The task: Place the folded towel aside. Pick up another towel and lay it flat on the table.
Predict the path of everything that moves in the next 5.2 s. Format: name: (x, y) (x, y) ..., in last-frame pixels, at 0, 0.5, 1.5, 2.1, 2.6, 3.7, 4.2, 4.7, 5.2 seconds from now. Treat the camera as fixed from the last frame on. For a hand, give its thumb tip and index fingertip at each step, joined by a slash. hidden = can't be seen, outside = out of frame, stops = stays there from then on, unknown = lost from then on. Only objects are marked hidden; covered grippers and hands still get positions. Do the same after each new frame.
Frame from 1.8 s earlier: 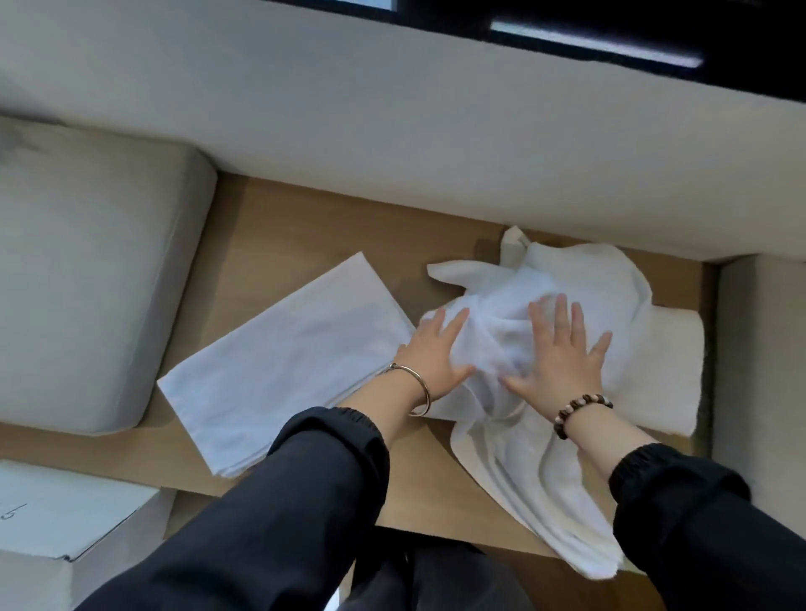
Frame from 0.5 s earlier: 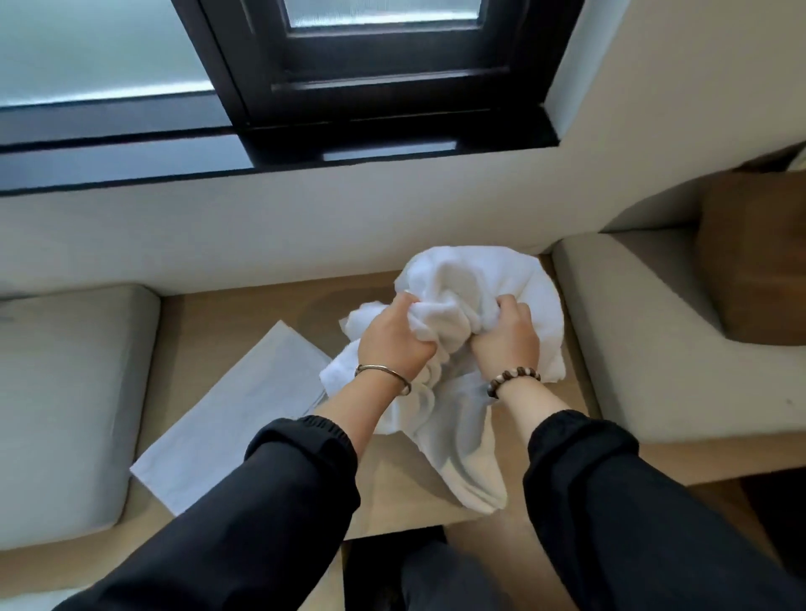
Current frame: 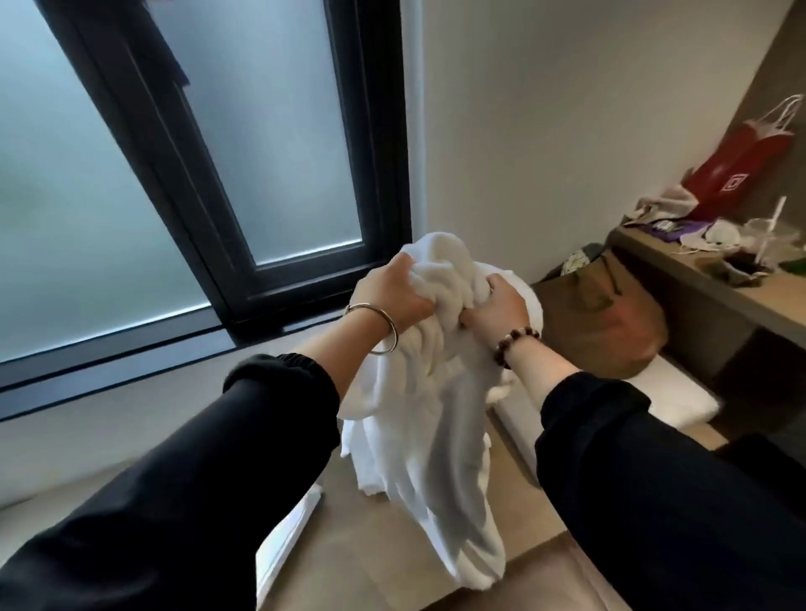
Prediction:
large white bath towel: (435, 391) (719, 314) outside outside outside outside outside outside outside
left hand: (427, 297)/(415, 275) (766, 172)/(736, 167) outside outside outside outside outside outside outside
right hand: (457, 310)/(471, 299) (788, 194)/(799, 190) outside outside outside outside outside outside outside

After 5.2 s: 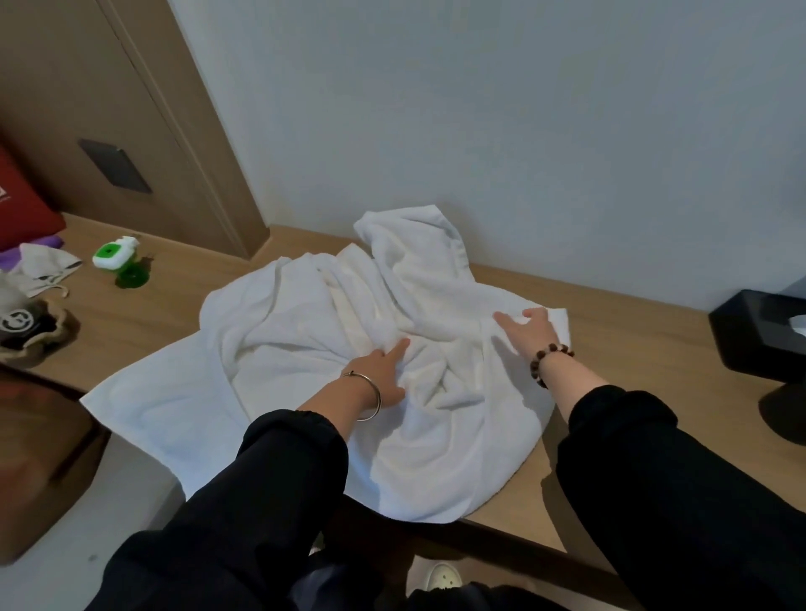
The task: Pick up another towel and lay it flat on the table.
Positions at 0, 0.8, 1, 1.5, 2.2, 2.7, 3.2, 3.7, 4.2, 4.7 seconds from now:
large white bath towel: (371, 359) (352, 354) (373, 336) (376, 345) (379, 362) (363, 296) (371, 289) (352, 294) (371, 305) (284, 246)
left hand: (399, 388)/(404, 336) (290, 344)/(288, 331) (327, 275)/(326, 251) (293, 315)/(303, 310) (308, 341)/(288, 295) (269, 144)/(258, 145) (279, 235)/(261, 239) (298, 390)/(302, 395) (305, 309)/(306, 325) (21, 108)/(33, 75)
right hand: (497, 316)/(525, 316) (449, 277)/(445, 275) (475, 244)/(464, 241) (406, 246)/(417, 233) (405, 348)/(402, 343) (435, 204)/(443, 197) (477, 166)/(488, 196) (355, 309)/(368, 280) (386, 325)/(404, 336) (476, 165)/(477, 169)

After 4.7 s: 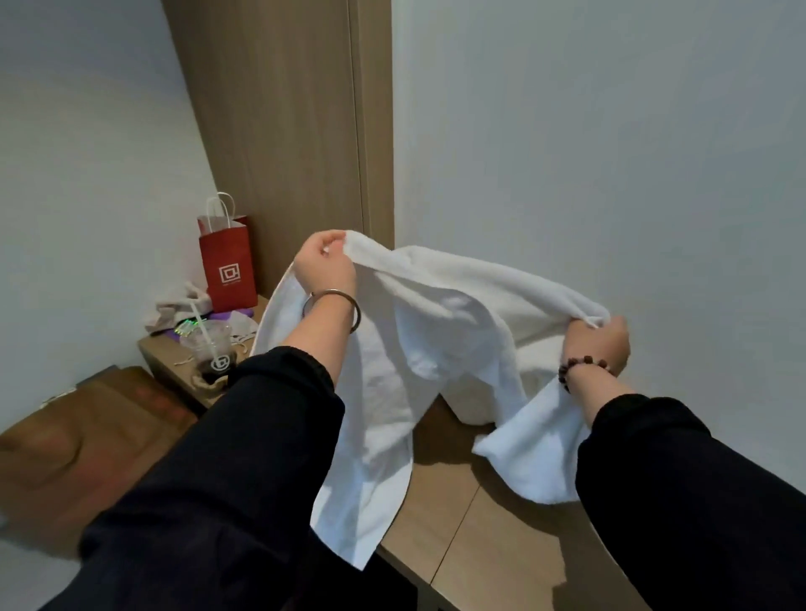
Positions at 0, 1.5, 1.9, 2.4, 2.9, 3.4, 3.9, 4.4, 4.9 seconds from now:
large white bath towel: (441, 353) (468, 416) (457, 434) (432, 423) (441, 418) (416, 404) (418, 379) (451, 379) (457, 381)
left hand: (334, 251)/(347, 237) (505, 442)/(503, 426) (502, 443)/(513, 434) (337, 444)/(346, 426) (286, 432)/(273, 445) (374, 324)/(386, 316) (445, 271)/(437, 277) (478, 281)/(476, 277) (483, 276)/(474, 280)
right hand: (596, 324)/(596, 327) (704, 379)/(716, 386) (628, 357)/(636, 341) (422, 336)/(406, 333) (385, 439)/(388, 438) (430, 317)/(443, 330) (475, 266)/(476, 280) (488, 278)/(480, 276) (486, 287)/(486, 288)

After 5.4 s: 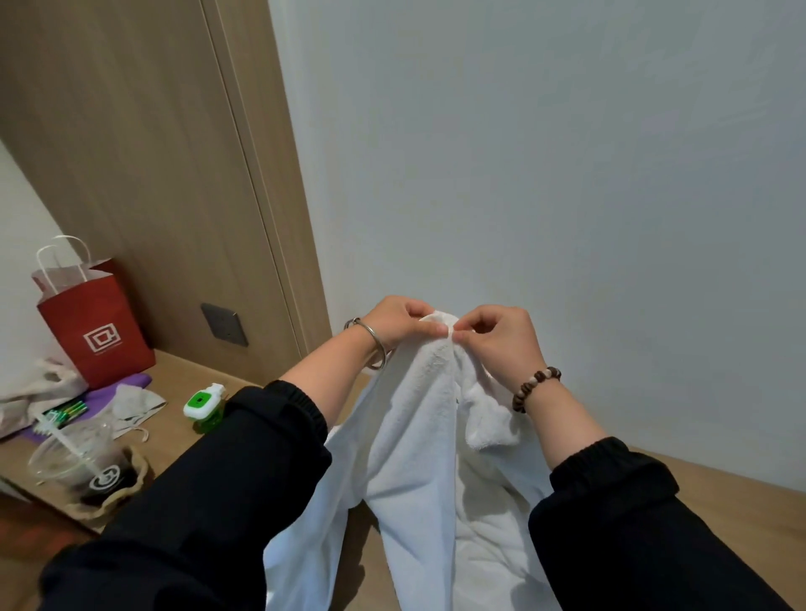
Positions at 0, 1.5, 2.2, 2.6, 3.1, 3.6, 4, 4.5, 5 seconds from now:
large white bath towel: (435, 479) (441, 288) (405, 376) (402, 393) (419, 388) (434, 284) (427, 326) (431, 379) (437, 405)
left hand: (448, 331)/(445, 326) (395, 22)/(366, 36) (399, 184)/(383, 194) (404, 230)/(399, 234) (404, 225)/(420, 229) outside (381, 103)/(383, 125) (398, 207)/(415, 214) (418, 238)/(429, 243)
right hand: (454, 336)/(455, 334) (549, 127)/(530, 113) (424, 228)/(427, 241) (418, 241)/(425, 263) (439, 240)/(469, 266) outside/(513, 30) (425, 145)/(447, 158) (435, 200)/(437, 216) (432, 223)/(434, 240)

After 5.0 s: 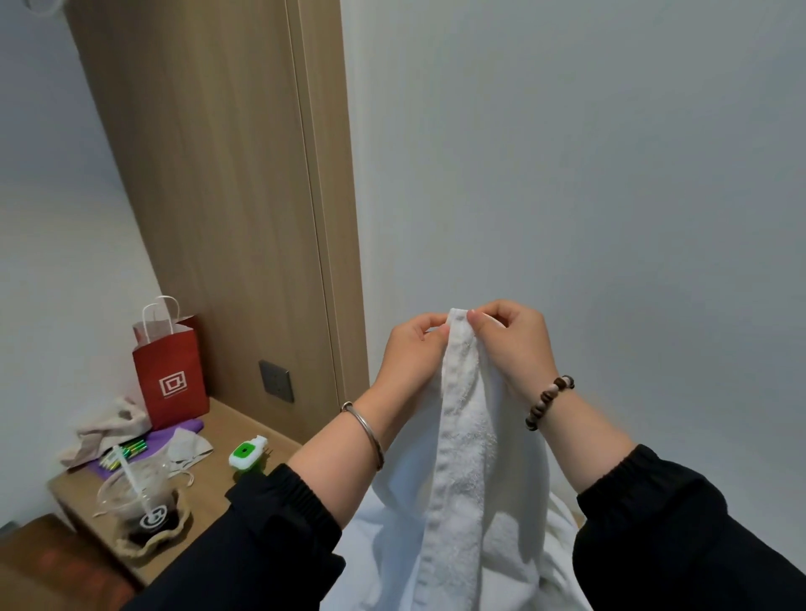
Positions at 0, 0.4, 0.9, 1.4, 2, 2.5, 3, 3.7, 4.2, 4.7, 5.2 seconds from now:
large white bath towel: (466, 479) (473, 495) (475, 496) (473, 505) (476, 511) (473, 500) (468, 504) (471, 509) (468, 526) (473, 523) (470, 390)
left hand: (456, 323)/(465, 327) (460, 339)/(473, 344) (459, 350)/(472, 347) (458, 345)/(464, 352) (452, 346)/(454, 355) (446, 374)/(437, 359) (444, 385)/(437, 392) (440, 368)/(442, 381) (455, 380)/(451, 386) (420, 412)/(436, 412) (473, 188)/(471, 199)
right hand: (468, 311)/(470, 325) (470, 320)/(475, 335) (464, 324)/(464, 322) (457, 327)/(461, 337) (456, 343)/(455, 342) (477, 304)/(475, 303) (495, 310)/(492, 308) (527, 323)/(514, 324) (472, 329)/(496, 364) (529, 317)/(538, 356) (586, 193)/(579, 241)

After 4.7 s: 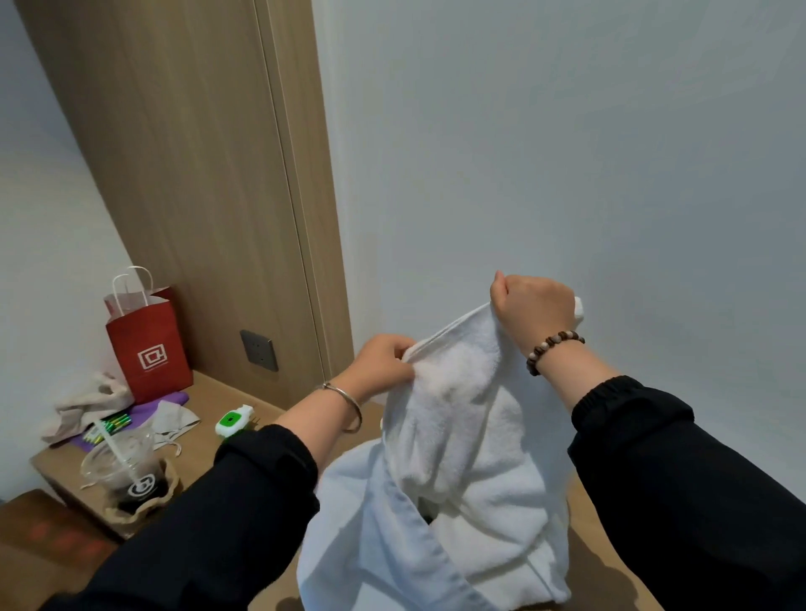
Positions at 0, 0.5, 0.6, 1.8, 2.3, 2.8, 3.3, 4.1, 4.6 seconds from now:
large white bath towel: (453, 472) (450, 346) (455, 312) (456, 392) (478, 349) (523, 211) (517, 267) (500, 410) (492, 406)
left hand: (402, 372)/(417, 371) (450, 137)/(449, 149) (464, 86)/(457, 102) (449, 264)/(439, 268) (421, 213)/(416, 216) outside (434, 152)/(434, 144) (490, 296)/(494, 292) (466, 228)/(452, 244)
right hand: (508, 273)/(517, 312) (566, 141)/(558, 193) (598, 82)/(583, 142) (510, 219)/(524, 235) (599, 137)/(605, 171) outside outside (541, 230)/(541, 240) (540, 245)/(565, 257)

